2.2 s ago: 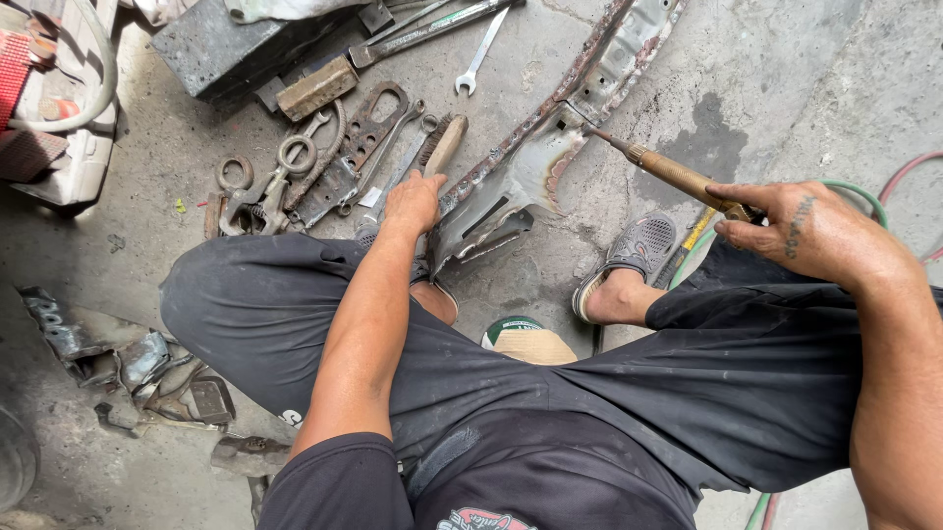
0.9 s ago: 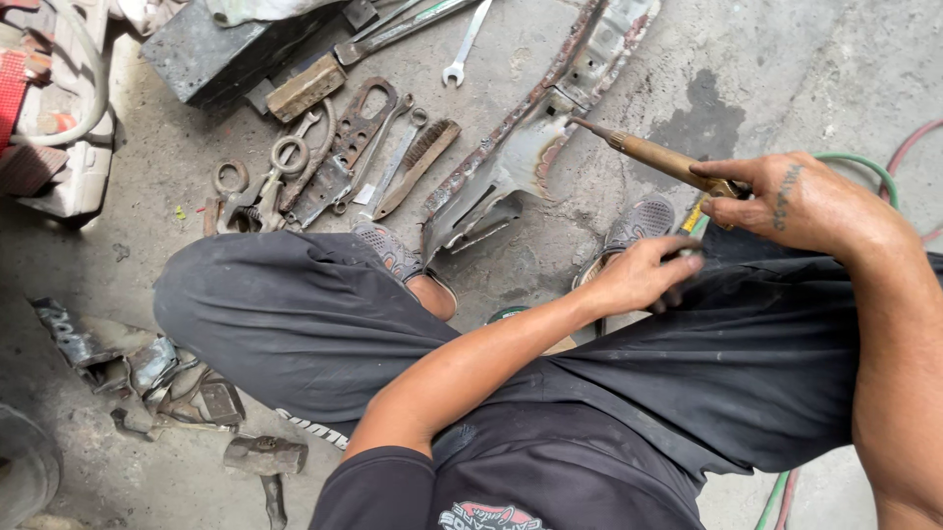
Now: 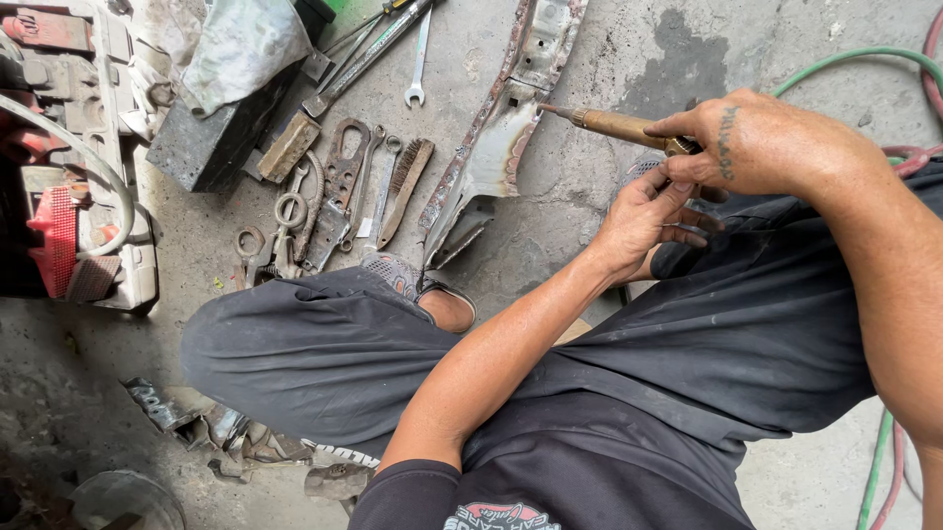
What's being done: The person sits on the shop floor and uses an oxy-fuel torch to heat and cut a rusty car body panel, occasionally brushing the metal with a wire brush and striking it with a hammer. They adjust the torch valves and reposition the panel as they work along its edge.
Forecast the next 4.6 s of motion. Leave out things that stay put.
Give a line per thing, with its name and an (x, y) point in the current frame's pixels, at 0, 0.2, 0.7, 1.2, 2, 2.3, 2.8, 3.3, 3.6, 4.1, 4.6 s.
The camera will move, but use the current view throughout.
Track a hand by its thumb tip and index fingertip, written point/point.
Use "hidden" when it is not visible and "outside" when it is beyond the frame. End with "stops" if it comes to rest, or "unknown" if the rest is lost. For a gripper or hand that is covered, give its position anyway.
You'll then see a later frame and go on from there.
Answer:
brass oxy-fuel torch: (625, 128) (621, 131) (596, 122) (585, 126) (551, 109) (559, 115) (566, 111) (564, 105) (560, 114) (582, 116) (587, 118)
left hand: (686, 176)/(708, 177) (685, 182)/(703, 177) (620, 234)/(622, 204) (463, 221)/(445, 229) (459, 226)/(455, 198) (450, 219)/(447, 219) (458, 211)/(444, 214) (464, 213)/(448, 214) (484, 222)/(463, 198) (680, 166)/(704, 153) (672, 147)/(706, 150)
right hand: (673, 170)/(659, 129) (670, 171)/(653, 129) (643, 164)/(632, 119) (652, 174)/(611, 121) (624, 149)/(585, 102) (638, 152)/(595, 105) (641, 146)/(607, 102) (630, 152)/(607, 94) (610, 154)/(606, 104) (634, 149)/(634, 110) (631, 147)/(638, 110)

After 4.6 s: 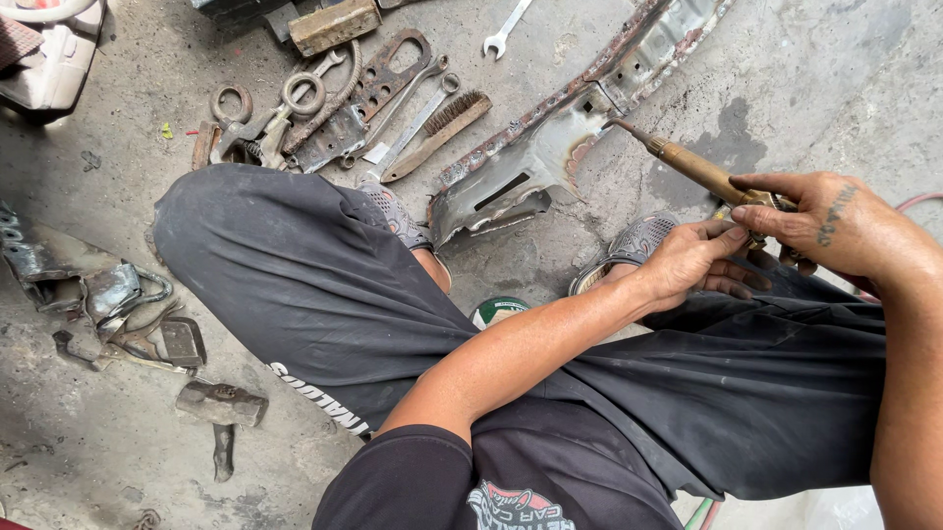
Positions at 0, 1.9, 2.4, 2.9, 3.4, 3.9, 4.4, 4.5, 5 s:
brass oxy-fuel torch: (698, 169) hidden (703, 154) (742, 122) (745, 141) (736, 141) (750, 140) (740, 143) (763, 128)
blue lighter: hidden hidden outside (312, 22) outside outside (561, 2) outside (599, 50)
left hand: (741, 227)/(761, 242) (493, 79)/(496, 61) unknown

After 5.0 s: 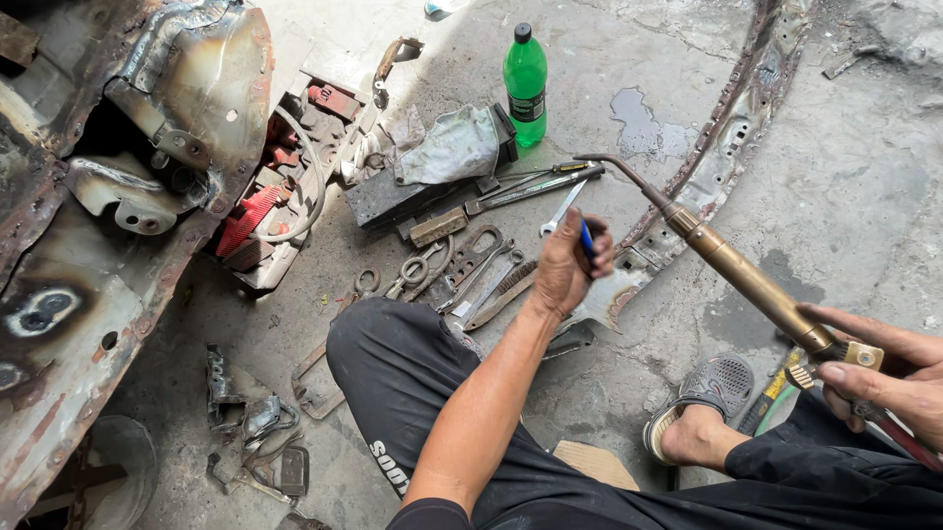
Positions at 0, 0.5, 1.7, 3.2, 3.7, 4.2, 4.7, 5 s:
brass oxy-fuel torch: (748, 281) (747, 279) (716, 291) (755, 322) (731, 317) (702, 309) (699, 305) (693, 301)
blue lighter: (586, 240) (582, 224) (544, 193) (716, 379) (713, 382) (710, 371) (715, 366) (712, 364)
left hand: (568, 209)/(596, 226) (571, 192)/(590, 193) (524, 171)/(561, 194) (745, 387)/(767, 385) (737, 389)/(756, 389) (740, 378)/(761, 375) stops
right hand: (821, 372)/(808, 315) (803, 389)/(794, 311) (793, 407)/(780, 329) (799, 397)/(807, 351) (772, 379)/(774, 343) (735, 360)/(739, 328) (722, 348)/(732, 321) (719, 347)/(726, 320)

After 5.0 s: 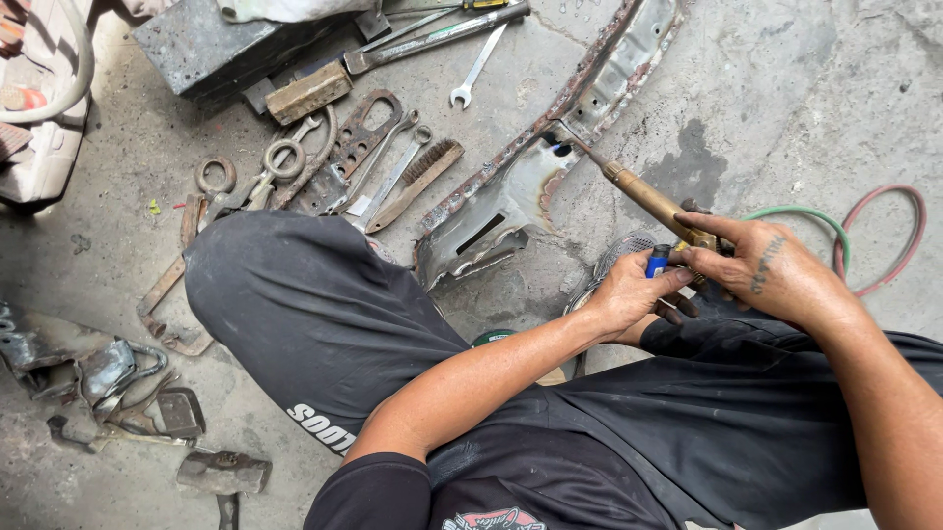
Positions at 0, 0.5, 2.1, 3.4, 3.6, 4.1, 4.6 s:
blue lighter: (656, 265) (648, 263) (596, 289) (573, 285) (567, 285) (658, 299) (649, 287)
left hand: (686, 273)/(695, 265) (679, 270)/(685, 272) (625, 279)/(624, 301) outside (609, 287)/(618, 311) (691, 281)/(703, 291) (673, 267)/(688, 278)

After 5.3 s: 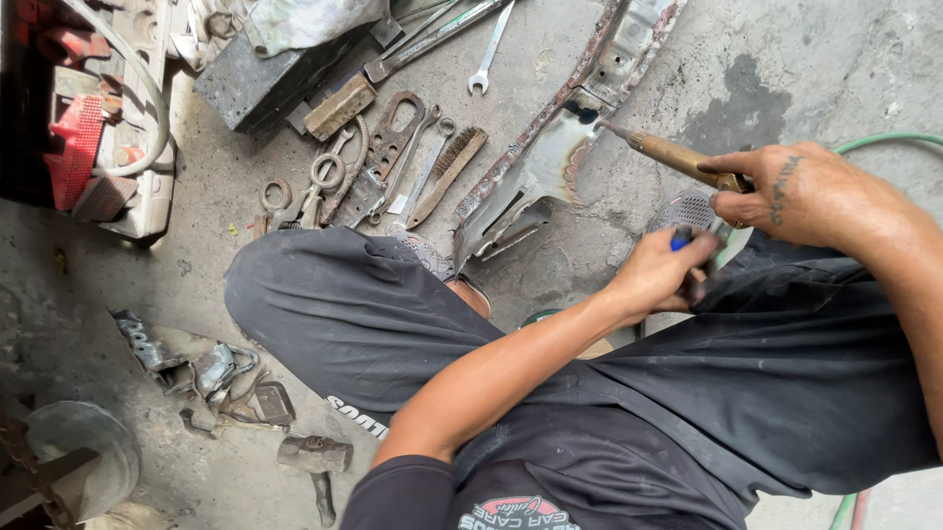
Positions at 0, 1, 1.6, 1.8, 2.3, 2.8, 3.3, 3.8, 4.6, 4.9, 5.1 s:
brass oxy-fuel torch: (675, 156) (667, 150) (640, 139) (633, 134) (659, 146) (639, 134) (663, 151) (641, 138) (649, 140) (641, 134) (658, 142)
left hand: (710, 241)/(720, 254) (508, 234)/(506, 223) (511, 234)/(508, 225) (511, 235)/(508, 224) (508, 233)/(508, 224) (510, 232)/(508, 224) (510, 233)/(509, 225) (508, 233)/(506, 224) (525, 227)/(508, 224) stops
right hand: (717, 202)/(709, 168) (717, 188)/(719, 156) (694, 178)/(683, 145) (692, 179)/(683, 145) (708, 185)/(706, 153) (693, 180)/(688, 146) (718, 192)/(710, 160) (693, 184)/(686, 146) (705, 186)/(685, 150) (695, 185)/(678, 147) (710, 187)/(692, 148)

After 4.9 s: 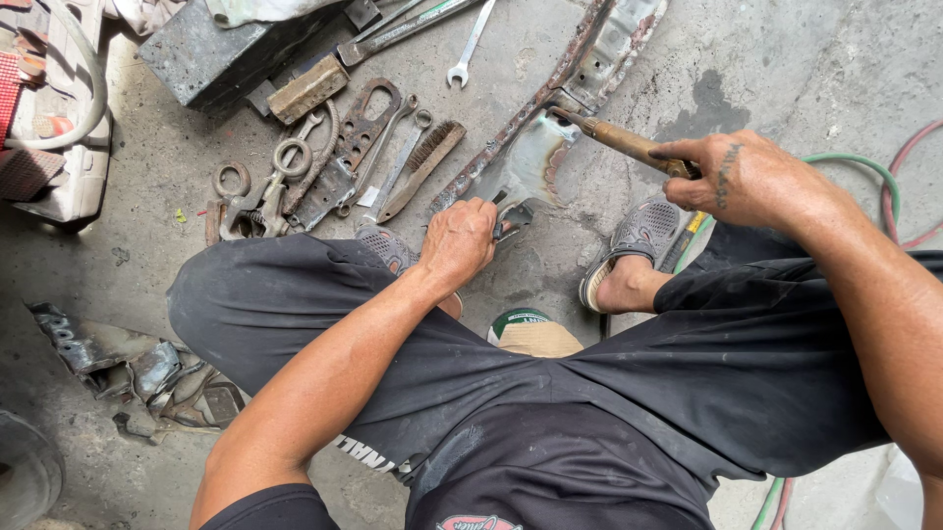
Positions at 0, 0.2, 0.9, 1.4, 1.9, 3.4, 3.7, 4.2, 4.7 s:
brass oxy-fuel torch: (625, 141) (640, 150) (629, 146) (640, 151) (636, 148) (625, 148) (643, 155) (632, 148) (641, 155)
left hand: (505, 225)/(488, 222) (503, 224)/(487, 222) (504, 226)/(488, 222) (496, 226)/(486, 222) (500, 228)/(486, 223) (493, 227)/(484, 224) (486, 230)/(484, 224) stops
right hand: (674, 194)/(658, 156) (688, 197)/(670, 158) (681, 195)/(662, 158) (694, 198)/(676, 160) (685, 198)/(670, 158) (671, 197)/(655, 154) (695, 202)/(676, 164) (678, 196)/(660, 157) (692, 201)/(674, 163)

